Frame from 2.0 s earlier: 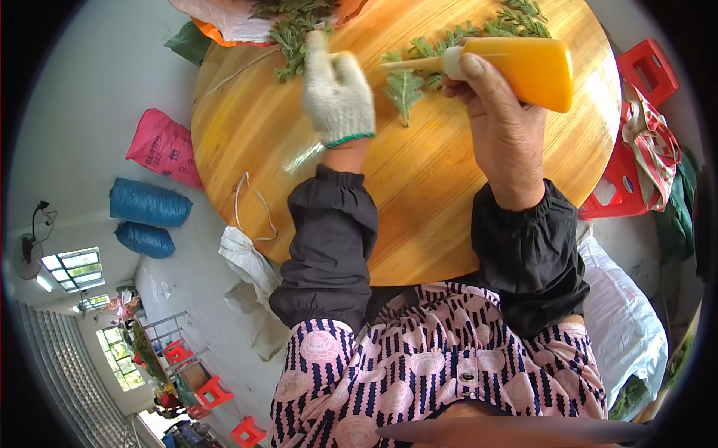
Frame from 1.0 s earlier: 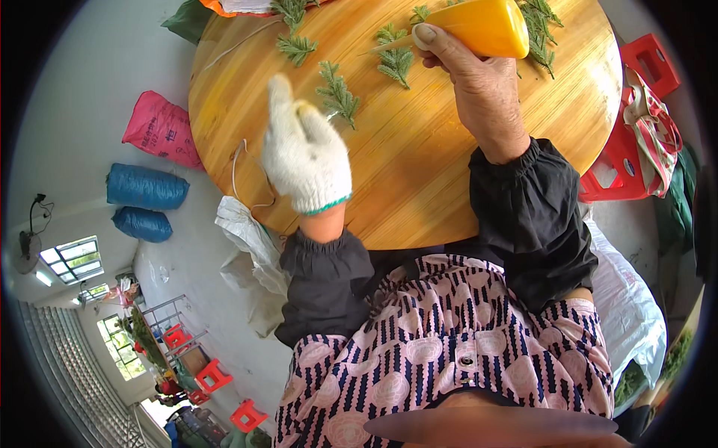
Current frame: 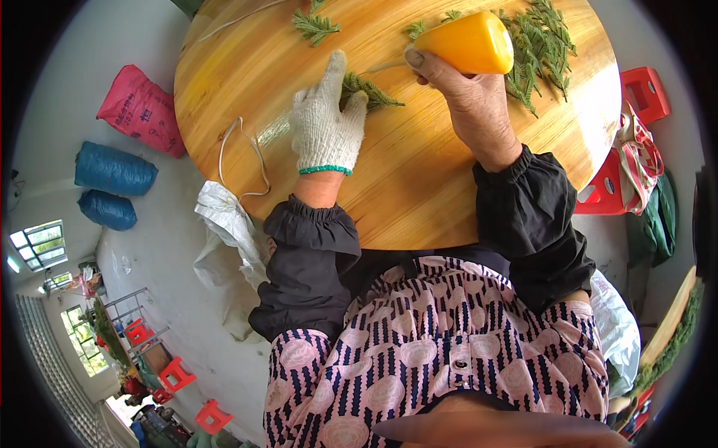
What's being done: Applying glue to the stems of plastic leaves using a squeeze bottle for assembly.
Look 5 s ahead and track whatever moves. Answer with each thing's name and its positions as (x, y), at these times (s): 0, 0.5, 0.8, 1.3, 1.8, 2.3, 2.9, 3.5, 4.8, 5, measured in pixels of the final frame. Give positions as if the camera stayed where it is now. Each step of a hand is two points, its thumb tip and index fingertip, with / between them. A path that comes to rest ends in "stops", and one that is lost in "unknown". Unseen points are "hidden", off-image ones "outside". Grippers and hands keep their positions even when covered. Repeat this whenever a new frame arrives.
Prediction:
yellow glue squeeze bottle: (462, 45) (462, 41) (429, 40) (392, 35) (391, 38) (410, 43) (432, 50) (456, 57) (554, 57) (542, 51)
green plastic leaf sprig: (365, 92) (363, 91) (358, 92) (361, 91) (362, 94) (365, 92) (365, 93) (363, 93) (412, 45) (412, 45)
left hand: (357, 99)/(334, 59) (357, 99)/(327, 49) (353, 100)/(307, 63) (357, 100)/(310, 66) (355, 99)/(313, 66) (356, 99)/(327, 71) (348, 96)/(336, 69) (344, 95)/(332, 68) (388, 33)/(367, 5) (333, 29)/(316, 0)
right hand: (414, 57)/(418, 53) (406, 59)/(411, 53) (381, 69)/(385, 58) (354, 57)/(356, 23) (351, 61)/(353, 35) (367, 63)/(372, 33) (387, 75)/(393, 33) (408, 85)/(420, 34) (535, 40)/(522, 27) (520, 37)/(505, 24)

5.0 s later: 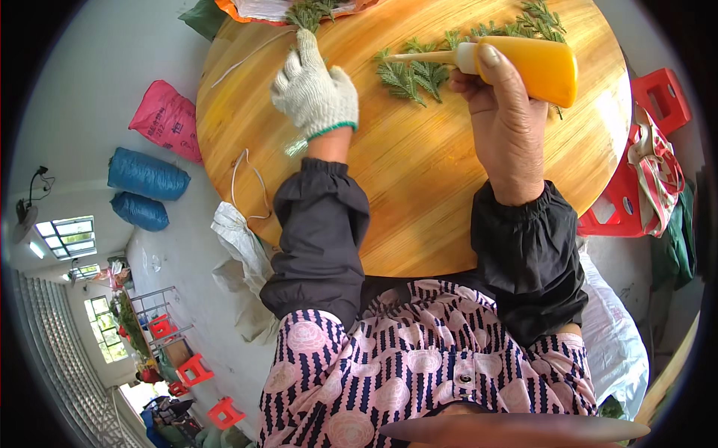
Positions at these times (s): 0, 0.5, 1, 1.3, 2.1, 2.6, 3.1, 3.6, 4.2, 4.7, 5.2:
yellow glue squeeze bottle: (523, 67) (520, 64) (548, 57) (528, 48) hidden hidden (510, 47) (443, 65) (401, 81) (397, 81) (394, 78)
green plastic leaf sprig: (316, 73) (335, 99) (364, 104) (358, 111) hidden hidden hidden (327, 110) (339, 106) stops
left hand: (331, 59)/(311, 33) (370, 134)/(365, 104) (363, 94)/(356, 73) (364, 96)/(349, 75) (380, 87)/(360, 79) (376, 84)/(366, 69) (363, 97)/(361, 83) (348, 107)/(319, 69) (355, 108)/(318, 68) stops
right hand: (494, 54)/(482, 42) (488, 55)/(474, 46) (496, 72)/(500, 44) (478, 73)/(481, 57) (389, 73)/(380, 75) (381, 60)/(369, 89) (478, 42)/(448, 48) (412, 64)/(408, 59) (354, 113)/(358, 98) (363, 114)/(353, 99) (362, 112)/(350, 101)

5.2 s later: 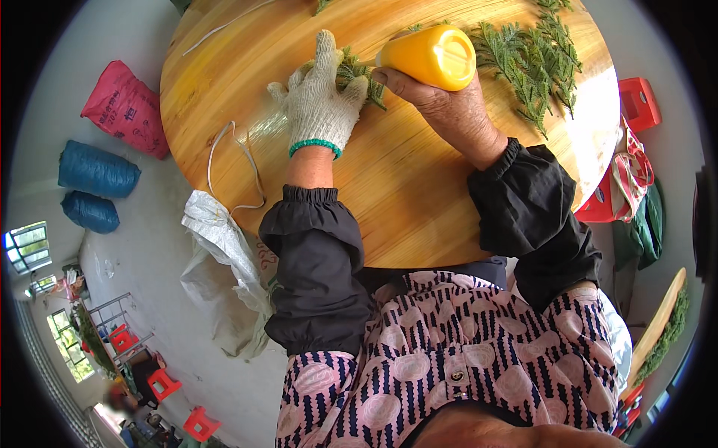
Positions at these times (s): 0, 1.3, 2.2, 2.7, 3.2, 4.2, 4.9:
yellow glue squeeze bottle: (429, 57) (455, 73) (503, 67) (593, 73) (566, 66) (530, 57) (449, 42)
green plastic leaf sprig: (358, 76) (364, 83) (362, 76) (425, 33) (404, 37) stops
green plastic leaf sprig: hidden hidden hidden outside (326, 15) (376, 73) (375, 74)
left hand: (359, 84)/(322, 38) (347, 83)/(339, 45) (348, 80)/(332, 40) (394, 23)/(387, 8) (322, 40)/(292, 15) (372, 83)/(342, 35) (381, 84)/(329, 34)
right hand: (385, 87)/(376, 74) (399, 106)/(417, 88) (455, 78)/(458, 63) (580, 53)/(560, 38) (542, 49)/(520, 36) (498, 48)/(486, 40) (396, 66)/(408, 57)

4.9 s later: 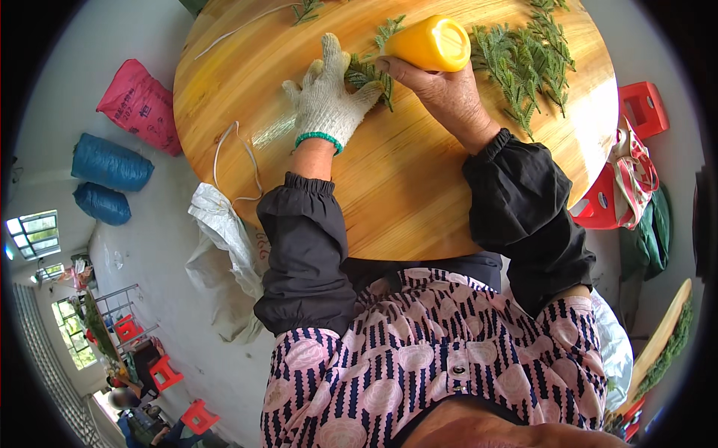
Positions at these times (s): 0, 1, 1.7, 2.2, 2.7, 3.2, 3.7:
yellow glue squeeze bottle: (429, 44) (435, 52) (453, 63) (458, 62) (458, 67) (460, 69) (470, 104)
left hand: (375, 86)/(326, 40) (376, 89)/(340, 41) (371, 88)/(358, 51) (359, 82)/(358, 53) stops
right hand: (379, 69)/(391, 60) (390, 77)/(392, 65) (402, 88)/(411, 71) (409, 80)/(416, 59) (406, 91)/(414, 79) (411, 93)/(417, 79) (416, 126)/(426, 107)

